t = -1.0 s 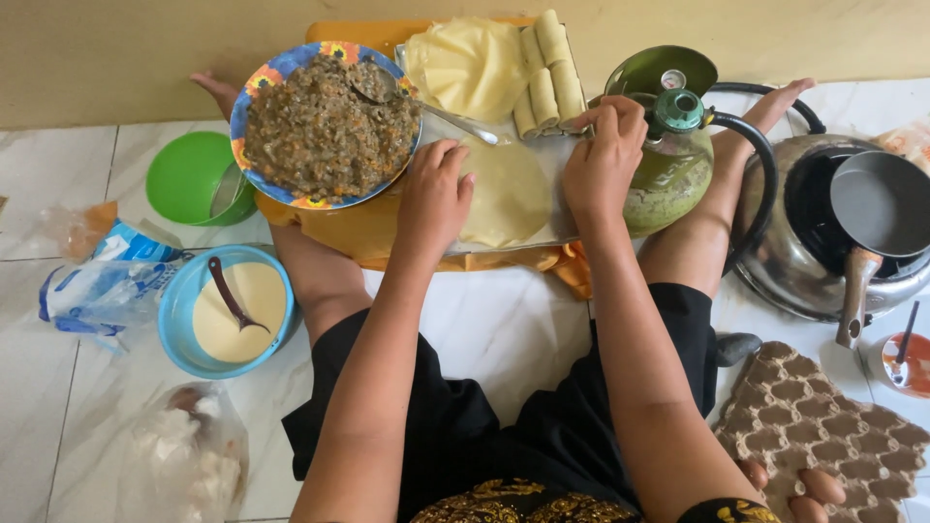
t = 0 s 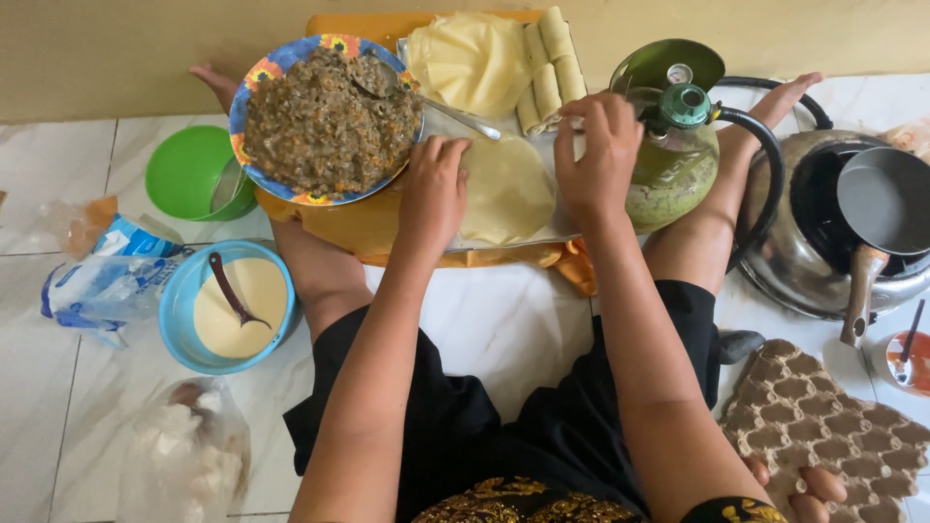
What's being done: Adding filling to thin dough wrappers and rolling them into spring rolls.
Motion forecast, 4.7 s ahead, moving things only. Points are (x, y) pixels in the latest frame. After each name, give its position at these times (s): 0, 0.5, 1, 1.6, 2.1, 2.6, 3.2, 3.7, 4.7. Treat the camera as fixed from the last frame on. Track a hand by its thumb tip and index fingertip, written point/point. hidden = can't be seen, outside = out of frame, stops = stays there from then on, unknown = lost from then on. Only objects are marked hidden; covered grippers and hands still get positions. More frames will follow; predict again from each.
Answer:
left hand: (460, 174)/(468, 145) (460, 159)/(468, 137) (457, 160)/(471, 163) (458, 145)/(468, 148) (467, 179)/(473, 172) (476, 189)/(475, 165) (477, 191)/(477, 158) (475, 183)/(477, 150) (523, 188)/(526, 143)
right hand: (567, 128)/(564, 113) (516, 153)/(515, 117) (522, 151)/(522, 139) (522, 141)/(524, 131) (528, 173)/(518, 161) (521, 185)/(512, 179) (517, 176)/(506, 149) (507, 160)/(507, 149) (530, 159)/(494, 150)

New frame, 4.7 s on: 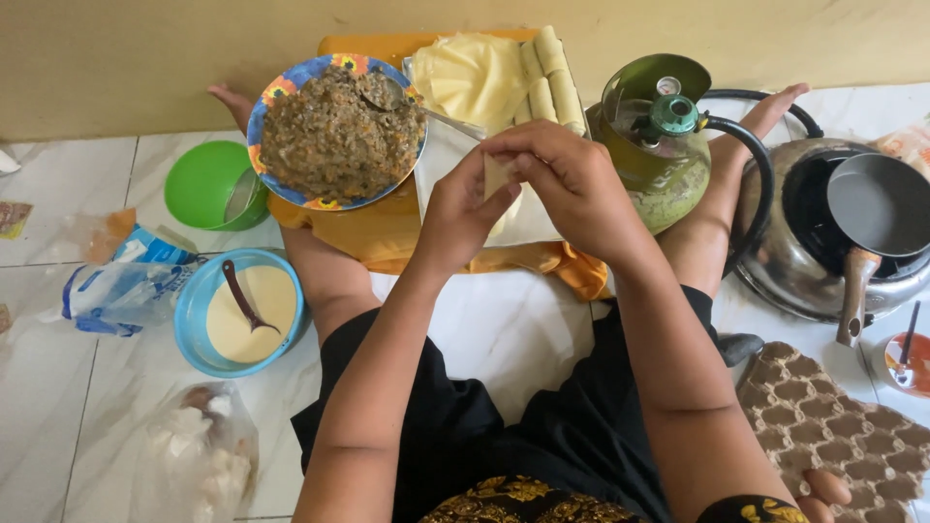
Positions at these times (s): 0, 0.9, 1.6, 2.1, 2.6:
thin round pale yellow dough wrapper: (500, 189) (511, 181) (519, 183) (501, 159) (502, 184)
left hand: (517, 189)/(519, 147) (486, 175)/(486, 163) (467, 169)/(480, 162) (465, 175)/(470, 183) (472, 180)/(475, 152)
right hand: (522, 159)/(488, 150) (535, 169)/(534, 163) (560, 164)/(560, 159) (535, 177)/(532, 171) (537, 214)/(532, 203)

